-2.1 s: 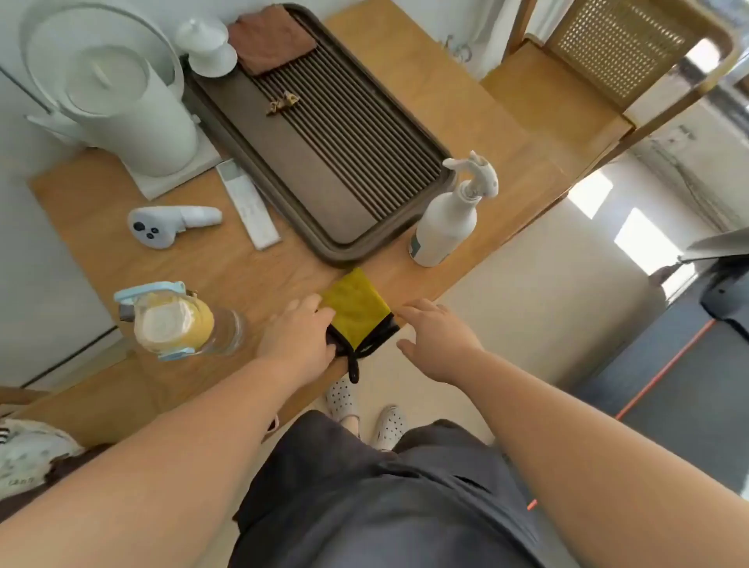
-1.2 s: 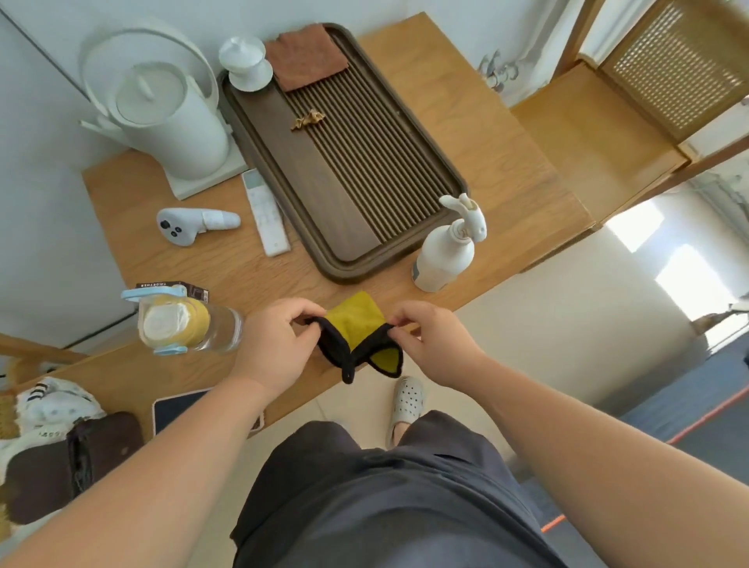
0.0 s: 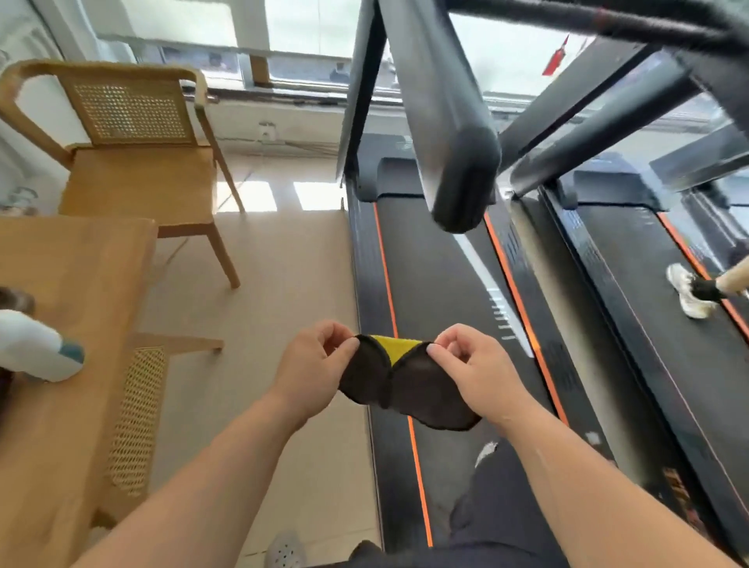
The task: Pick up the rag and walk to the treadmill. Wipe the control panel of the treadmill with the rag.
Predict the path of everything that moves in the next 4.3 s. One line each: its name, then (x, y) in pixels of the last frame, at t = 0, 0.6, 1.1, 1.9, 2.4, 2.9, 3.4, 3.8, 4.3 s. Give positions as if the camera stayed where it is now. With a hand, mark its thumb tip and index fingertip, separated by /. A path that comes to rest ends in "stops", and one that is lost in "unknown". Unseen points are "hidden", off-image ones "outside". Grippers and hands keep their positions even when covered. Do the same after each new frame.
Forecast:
yellow and gray rag: (400, 379) (660, 233) (670, 55) outside outside outside outside outside outside
left hand: (352, 341)/(353, 350) (617, 211)/(620, 217) (627, 26)/(627, 32) outside outside outside outside outside outside
right hand: (430, 350)/(438, 359) (672, 210)/(686, 215) (693, 43)/(702, 43) outside outside outside outside outside outside

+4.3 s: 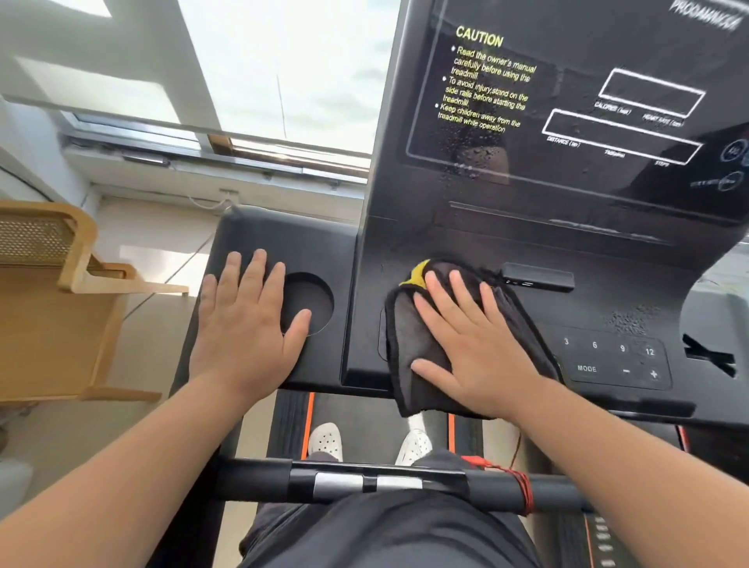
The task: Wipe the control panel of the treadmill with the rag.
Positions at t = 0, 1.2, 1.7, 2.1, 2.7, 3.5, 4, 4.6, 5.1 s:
yellow and gray rag: (466, 337) (425, 306) (425, 311) (428, 308) (458, 322) (413, 336) (435, 334) (418, 339) (464, 342)
left hand: (301, 310)/(273, 269) (289, 311)/(274, 268) (295, 315)/(274, 266) (289, 312)/(272, 266) (290, 310)/(273, 266) (287, 308)/(272, 267) (286, 309)/(271, 266) (286, 312)/(272, 264) (318, 311)/(310, 266)
right hand: (415, 355)/(420, 296) (381, 331)/(359, 281) (371, 347)/(354, 287) (389, 338)/(369, 283) (389, 351)/(404, 275) (362, 348)/(353, 301) (383, 334)/(388, 289) (363, 348)/(371, 299) (414, 334)/(430, 289)

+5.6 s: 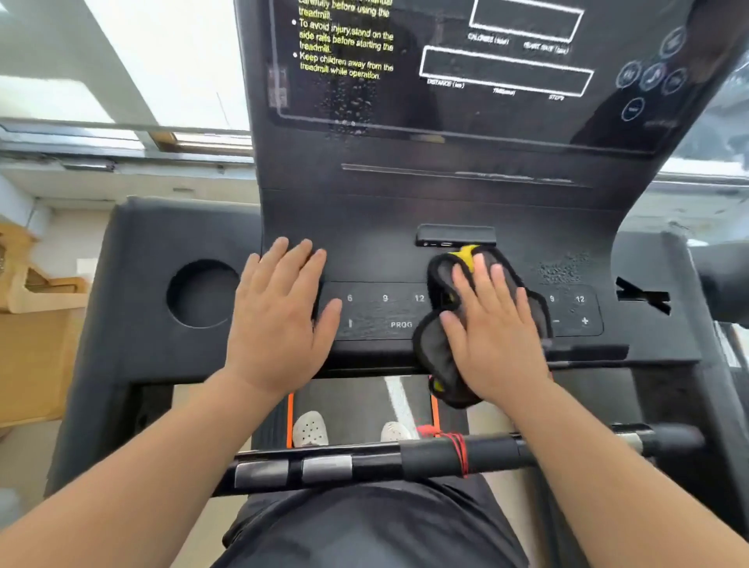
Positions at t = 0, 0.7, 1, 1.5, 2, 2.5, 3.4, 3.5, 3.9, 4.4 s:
yellow and gray rag: (480, 326) (542, 328) (593, 304) (585, 321) (573, 329) (565, 310) (583, 312) (573, 307) (554, 322) (517, 320)
left hand: (330, 297)/(312, 254) (416, 294)/(389, 255) (426, 294)/(398, 252) (425, 293)/(399, 256) stops
right hand: (448, 314)/(458, 274) (503, 341)/(494, 299) (539, 293)/(568, 241) (543, 336)/(534, 284) (540, 356)/(515, 315) (524, 319)/(507, 273) (542, 322)/(531, 272) (526, 313)/(522, 260) (520, 340)/(498, 298) (479, 333)/(455, 294)

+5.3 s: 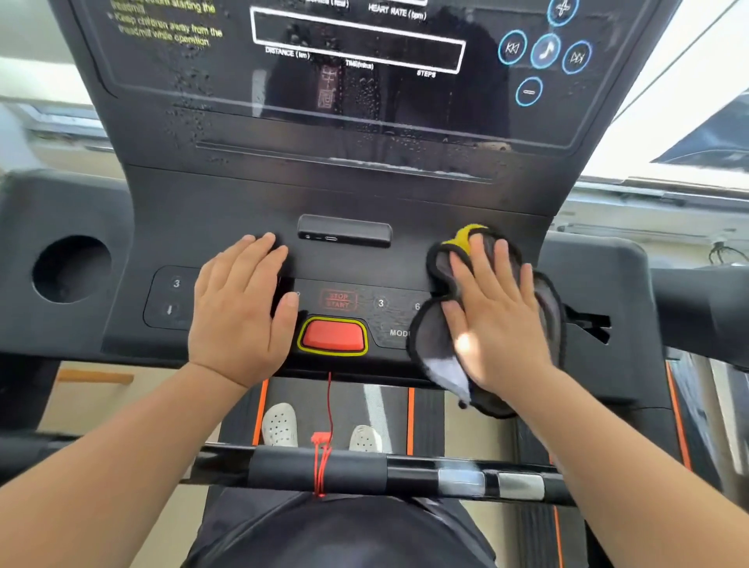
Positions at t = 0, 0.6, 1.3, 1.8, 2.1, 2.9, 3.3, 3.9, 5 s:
yellow and gray rag: (487, 322) (459, 302) (472, 359) (467, 356) (491, 318) (312, 251) (360, 261) (268, 274) (218, 273)
left hand: (287, 288)/(275, 250) (287, 287)/(276, 251) (286, 287)/(275, 251) (286, 286)/(274, 250) (285, 286)/(275, 249) (149, 235)/(128, 194) (128, 238)/(139, 198) (105, 217)/(125, 173) (44, 176)/(79, 142)
right hand: (448, 301)/(451, 259) (414, 284)/(410, 244) (448, 380)/(431, 333) (429, 374)/(420, 327) (441, 288)/(476, 242) (246, 261)/(224, 224) (298, 266)/(310, 216) (191, 281)/(199, 228) (124, 272)/(151, 216)

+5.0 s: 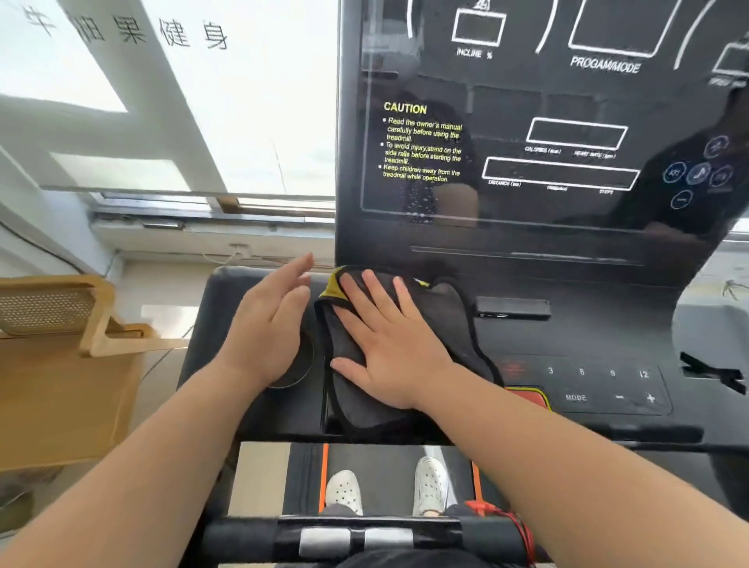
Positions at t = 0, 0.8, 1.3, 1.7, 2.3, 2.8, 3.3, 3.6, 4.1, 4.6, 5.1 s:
yellow and gray rag: (407, 351) (431, 368) (407, 318) (461, 290) (438, 246) (469, 159) (467, 250) (503, 166) (451, 205) (517, 108) (458, 211)
left hand: (304, 283)/(312, 251) (329, 284)/(350, 247) (315, 236)/(343, 218) (321, 219)/(352, 191) (317, 222)/(345, 193) (310, 221)/(339, 196) (323, 200)/(332, 159) (320, 203)/(332, 167) (333, 174)/(337, 132) (326, 178)/(339, 143) (325, 170)/(348, 137)
right hand: (333, 356)/(338, 303) (357, 379)/(368, 317) (358, 330)/(367, 270) (430, 269)/(485, 218) (376, 255)/(385, 202) (387, 155)/(427, 83) (400, 260)/(417, 202) (440, 147)/(501, 84) (391, 221)/(379, 164) (419, 123)/(471, 20) (401, 227)/(396, 174)

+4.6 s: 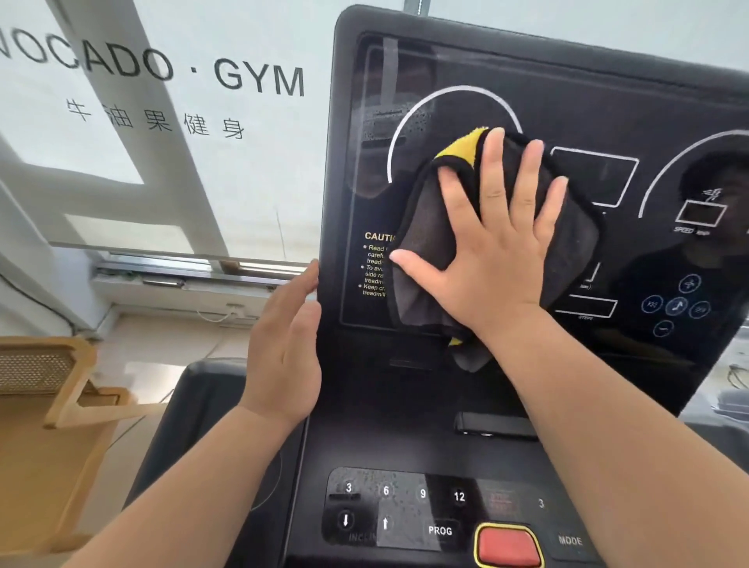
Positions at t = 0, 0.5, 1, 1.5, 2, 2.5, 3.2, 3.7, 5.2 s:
yellow and gray rag: (491, 242) (437, 326) (477, 158) (472, 270) (415, 197) (487, 122) (479, 162) (416, 316) (586, 233)
left hand: (302, 299)/(321, 260) (301, 294)/(328, 259) (302, 246)/(321, 204) (284, 233)/(325, 205) (281, 242)/(321, 213) (296, 257)/(323, 220) (295, 293)/(323, 242) (284, 295)/(324, 253) (398, 338)/(349, 271)
right hand: (398, 247)/(447, 164) (380, 338)/(376, 287) (379, 159)/(429, 55) (417, 273)/(402, 223) (353, 193)/(344, 132) (411, 109)/(416, 33) (404, 160)/(407, 88) (362, 324)/(349, 273) (502, 229)/(544, 151)

